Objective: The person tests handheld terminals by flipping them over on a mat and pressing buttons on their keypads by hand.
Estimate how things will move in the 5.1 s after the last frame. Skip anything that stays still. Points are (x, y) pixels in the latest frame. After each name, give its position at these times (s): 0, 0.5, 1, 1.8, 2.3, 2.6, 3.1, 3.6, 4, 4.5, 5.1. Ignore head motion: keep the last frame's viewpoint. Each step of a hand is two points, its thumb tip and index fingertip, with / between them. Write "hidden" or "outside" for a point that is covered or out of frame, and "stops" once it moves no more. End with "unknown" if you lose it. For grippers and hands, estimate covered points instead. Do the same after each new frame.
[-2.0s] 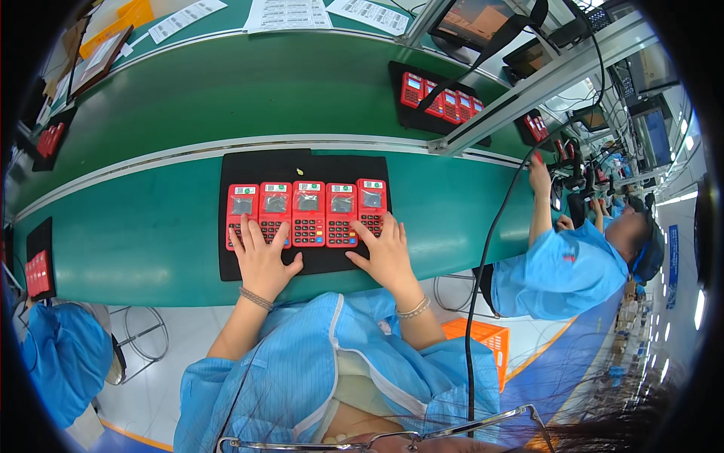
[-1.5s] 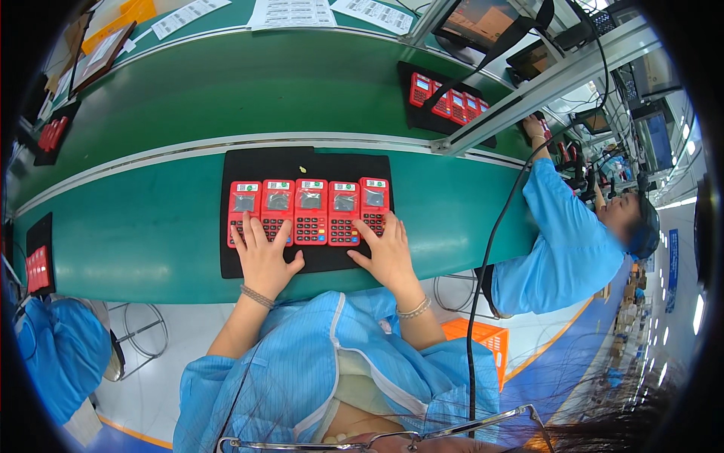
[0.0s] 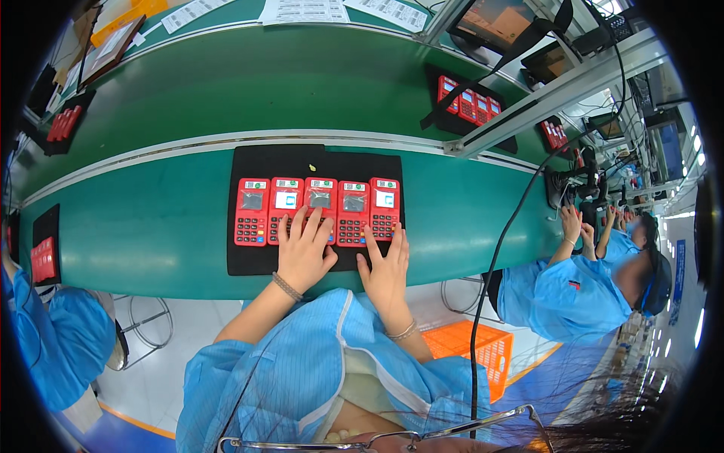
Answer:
right hand: (362, 255)/(367, 226) (358, 256)/(366, 227) (354, 260)/(364, 228) (355, 241)/(367, 224) (356, 241)/(366, 224) (362, 240)/(368, 222) (362, 241)/(368, 223) (362, 241)/(369, 223) (362, 242)/(369, 223) (364, 253)/(373, 226) (352, 257)/(363, 223)

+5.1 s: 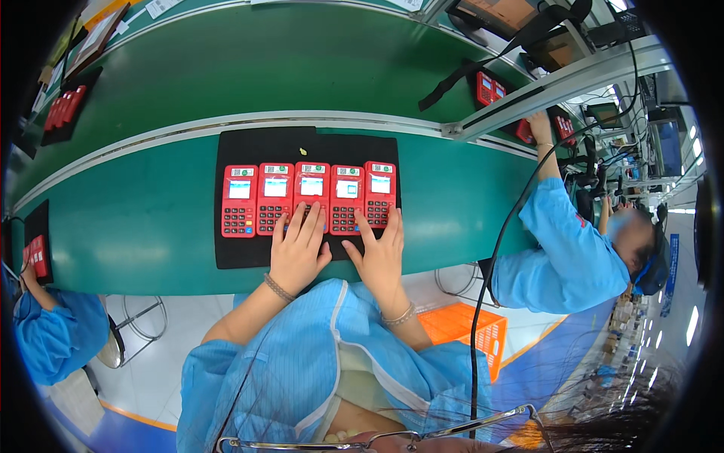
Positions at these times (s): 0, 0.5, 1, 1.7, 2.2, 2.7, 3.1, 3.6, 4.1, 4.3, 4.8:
left hand: (321, 246)/(321, 212) (318, 246)/(322, 213) (319, 244)/(322, 212) (319, 243)/(322, 210) (240, 248)/(247, 228) (234, 247)/(246, 230) (234, 251)/(245, 234) (280, 255)/(294, 233) (301, 243)/(314, 228) (303, 244)/(314, 227) (298, 248)/(313, 227)
right hand: (346, 244)/(357, 209) (346, 247)/(358, 212) (345, 249)/(358, 211) (351, 242)/(358, 209) (290, 250)/(285, 223) (290, 245)/(283, 228) (293, 250)/(283, 230) (350, 245)/(348, 223) (354, 247)/(350, 230) (351, 242)/(347, 229) (376, 242)/(374, 223)

